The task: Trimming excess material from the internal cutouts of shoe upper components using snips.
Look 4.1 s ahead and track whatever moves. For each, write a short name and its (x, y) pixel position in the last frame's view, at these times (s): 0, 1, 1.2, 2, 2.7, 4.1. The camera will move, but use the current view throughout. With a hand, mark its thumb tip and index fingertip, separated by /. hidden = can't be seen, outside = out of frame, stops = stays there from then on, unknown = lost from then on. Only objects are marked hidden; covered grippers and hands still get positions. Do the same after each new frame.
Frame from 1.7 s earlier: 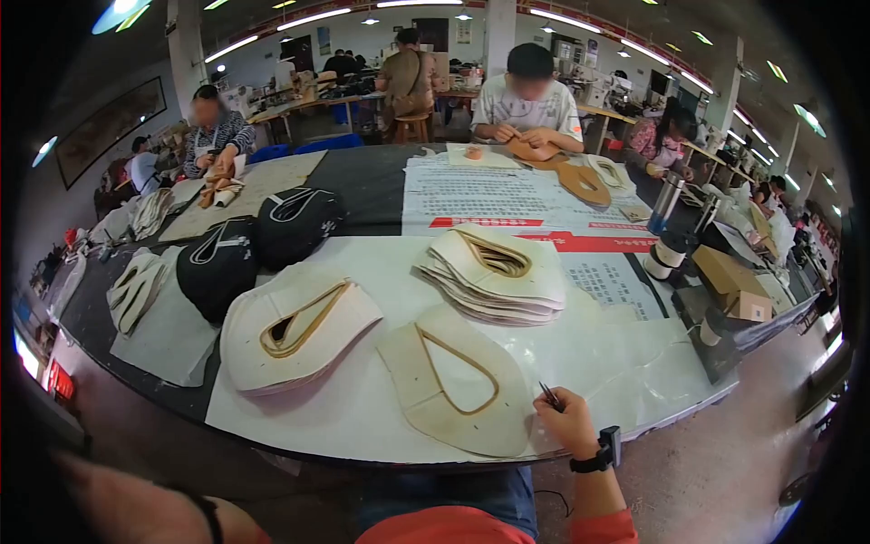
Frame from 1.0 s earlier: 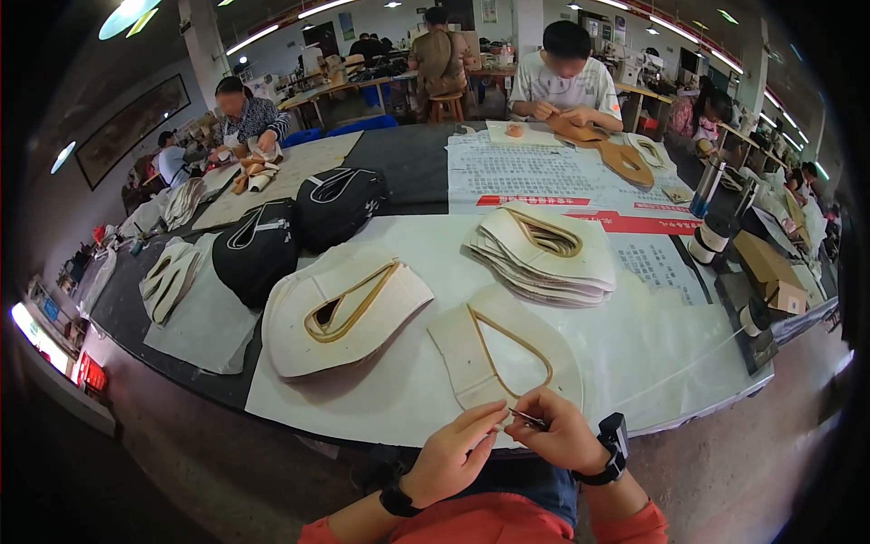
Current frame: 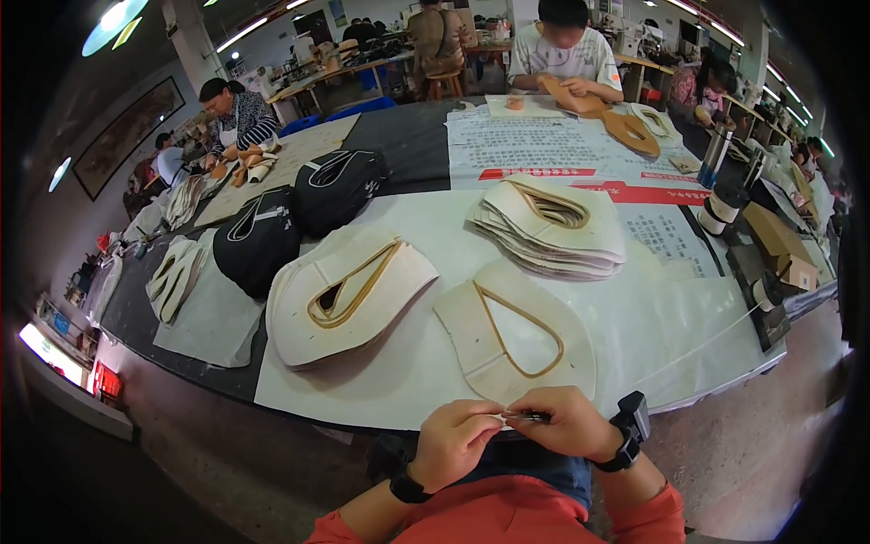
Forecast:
black metal thread snips: (530, 416) (692, 279) (763, 260) (539, 386) (637, 272) (511, 334)
cream shoe upper with tan-edged cutout: (515, 339) (515, 339) (515, 339) (515, 339) (517, 342) (543, 393)
thin white reinforcing tape: (652, 374) (502, 350) (553, 322) (501, 388) (497, 353) (491, 369)
left hand: (496, 425)/(497, 421) (236, 357)/(238, 352) (398, 358)/(396, 352) (491, 402)/(487, 399) (479, 401)/(478, 378) (481, 417)/(479, 389)
right hand: (511, 424)/(509, 411) (675, 289)/(669, 290) (746, 253)/(750, 244) (521, 398)/(517, 385) (610, 280)/(614, 283) (512, 350)/(518, 349)

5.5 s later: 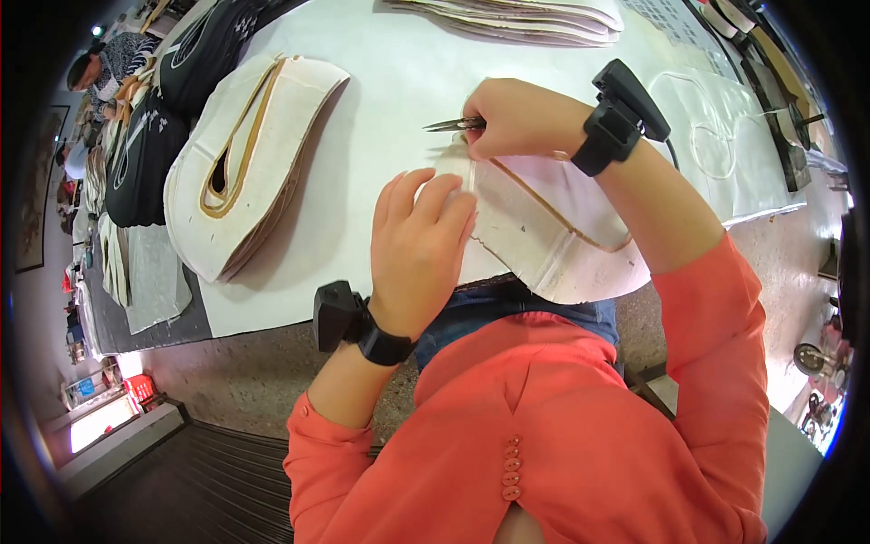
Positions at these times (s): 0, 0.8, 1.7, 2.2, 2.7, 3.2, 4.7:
black metal thread snips: (458, 125) (550, 226) (524, 246) (532, 243) (557, 225) (588, 204) (597, 198)
cream shoe upper with tan-edged cutout: (551, 218) (561, 186) (565, 194) (563, 188) (537, 180) stops
thin white reinforcing tape: (472, 171) (506, 183) (506, 182) (496, 194) (517, 212) (542, 217) (577, 220)
left hand: (462, 217)/(465, 197) (465, 204)/(476, 188) (455, 196)/(484, 166) (466, 222)/(473, 186) (497, 244)/(506, 217) (509, 250)/(516, 227) (555, 256)/(572, 242)
right hand: (481, 149)/(492, 145) (573, 220)/(542, 193) (559, 246)/(535, 210) (554, 239)/(537, 208) (558, 231)/(548, 204) (581, 218)/(590, 216) (603, 218)/(605, 217)

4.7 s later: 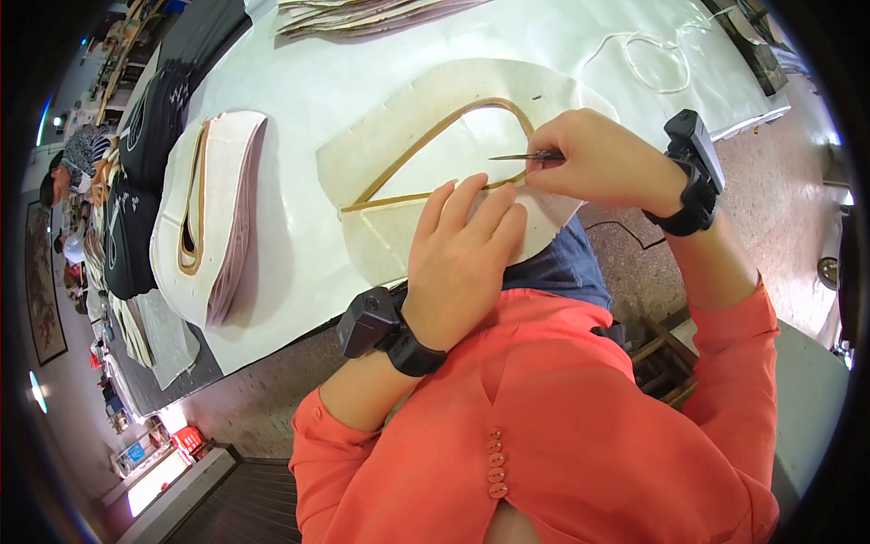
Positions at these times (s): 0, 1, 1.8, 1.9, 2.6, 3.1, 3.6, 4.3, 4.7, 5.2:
black metal thread snips: (531, 156) (540, 122) (525, 153) (526, 143) (523, 158) (529, 138) (525, 127) (511, 172) (518, 166) (528, 157)
thin white reinforcing tape: (514, 186) (537, 164) (521, 190) (524, 185) (514, 194) (522, 178) (526, 164) (499, 201) (507, 199) (520, 191)
left hand: (498, 231)/(511, 212) (524, 219)/(541, 193) (500, 232)/(518, 213) (503, 233)/(517, 216) (489, 237)/(508, 219) (495, 229)/(514, 211) (508, 220)/(521, 198) (498, 252)/(505, 230) (493, 247)/(505, 221) (499, 238)/(513, 218)
right hand: (541, 177)/(548, 174) (549, 151)/(563, 137) (532, 178)/(546, 163) (533, 169)/(547, 153) (531, 179)/(541, 168) (534, 162)/(547, 151) (533, 156)/(543, 138) (514, 193)/(527, 184) (526, 193)/(537, 185) (542, 186)/(555, 172)

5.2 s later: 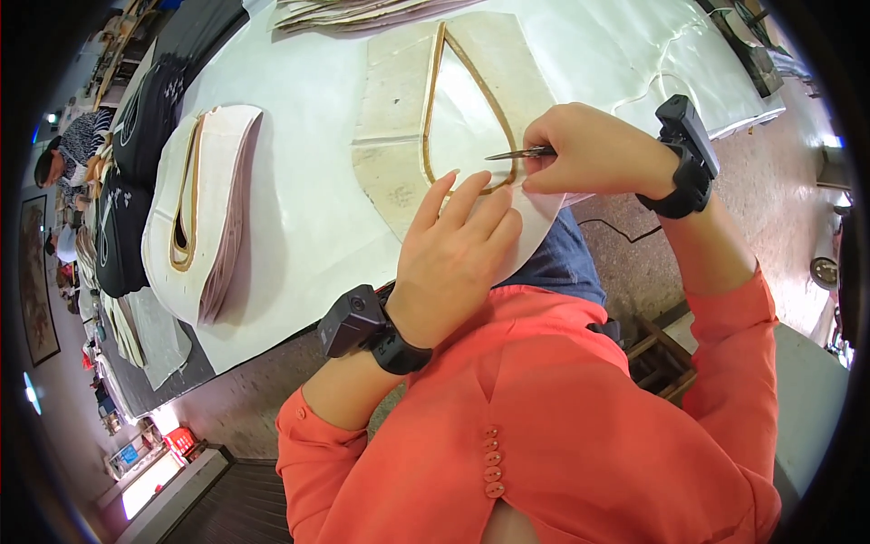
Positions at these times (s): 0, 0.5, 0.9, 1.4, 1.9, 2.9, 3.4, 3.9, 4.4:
black metal thread snips: (525, 152) (515, 139) (520, 130) (520, 129) (522, 149) (517, 158) (511, 154) (514, 143) (515, 121)
cream shoe upper with tan-edged cutout: (461, 143) (461, 143) (462, 142) (463, 142) (463, 148) (466, 159) stops
thin white reinforcing tape: (517, 186) (517, 177) (520, 170) (519, 171) (514, 190) (511, 201) (507, 203) (512, 188) (515, 168)
left hand: (495, 233)/(510, 213) (503, 229)/(519, 205) (506, 229)/(524, 198) (504, 229)/(515, 214) (495, 243)/(511, 220) (488, 270)/(498, 241) (489, 265)/(507, 236) (494, 252)/(511, 225) (501, 236)/(515, 215)
right hand: (539, 181)/(551, 168) (523, 164)/(538, 153) (528, 155)/(541, 141) (524, 155)/(539, 142) (530, 173)/(545, 157) (526, 184)/(541, 169) (522, 185)/(530, 173) (523, 170)/(537, 155) (524, 147)/(538, 133)

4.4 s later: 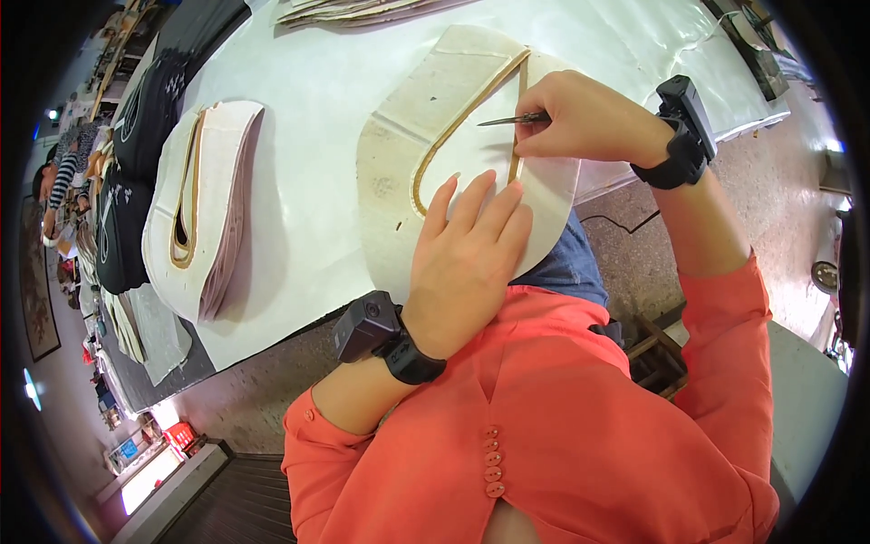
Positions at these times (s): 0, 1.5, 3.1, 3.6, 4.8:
black metal thread snips: (519, 120) (530, 99) (552, 67) (551, 72) (624, 173)
cream shoe upper with tan-edged cutout: (468, 156) (466, 155) (473, 163) (480, 167) (486, 170)
thin white reinforcing tape: (519, 167) (526, 151) (536, 116) (546, 110) (597, 146)
left hand: (504, 236)/(519, 214) (515, 214)/(522, 197) (516, 171)/(528, 152) (519, 147)/(536, 136) (541, 147)/(561, 123)
right hand: (528, 146)/(543, 132) (534, 130)/(553, 120) (550, 97)/(559, 93) (548, 95)/(558, 93) (615, 177)/(642, 179)

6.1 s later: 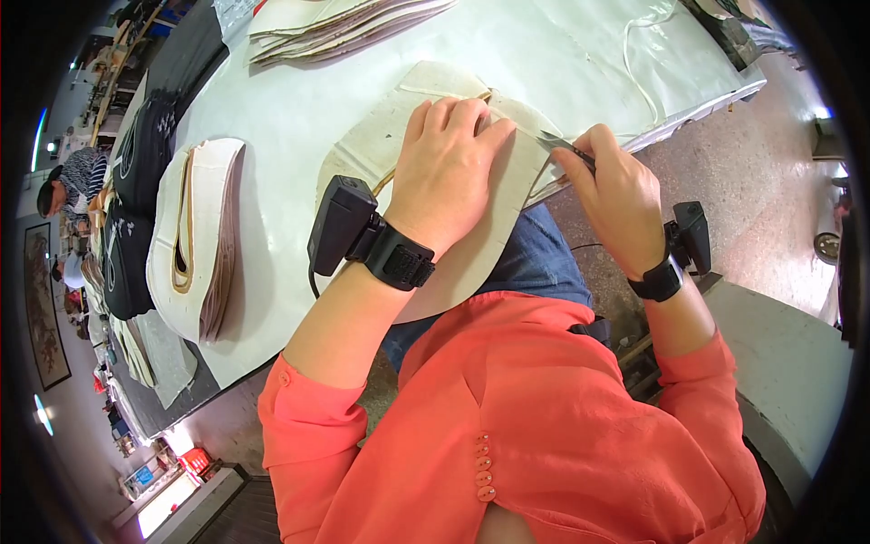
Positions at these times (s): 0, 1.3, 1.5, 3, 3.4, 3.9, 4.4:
black metal thread snips: (565, 148) (483, 224) (462, 211) (482, 187) (492, 174) (496, 186) (496, 176)
cream shoe upper with tan-edged cutout: (442, 184) (420, 199) (294, 174) (163, 216) (187, 234) stops
left hand: (479, 147)/(508, 126) (314, 289)/(318, 266) (175, 254)/(173, 230) (236, 115)/(230, 92) (364, 9)/(349, 12) outside outside
right hand: (556, 155)/(585, 155) (493, 231)/(482, 210) (468, 215)/(451, 194) (476, 194)/(470, 184) (477, 173)/(468, 179) (477, 201)/(470, 193) (475, 189)/(470, 189)

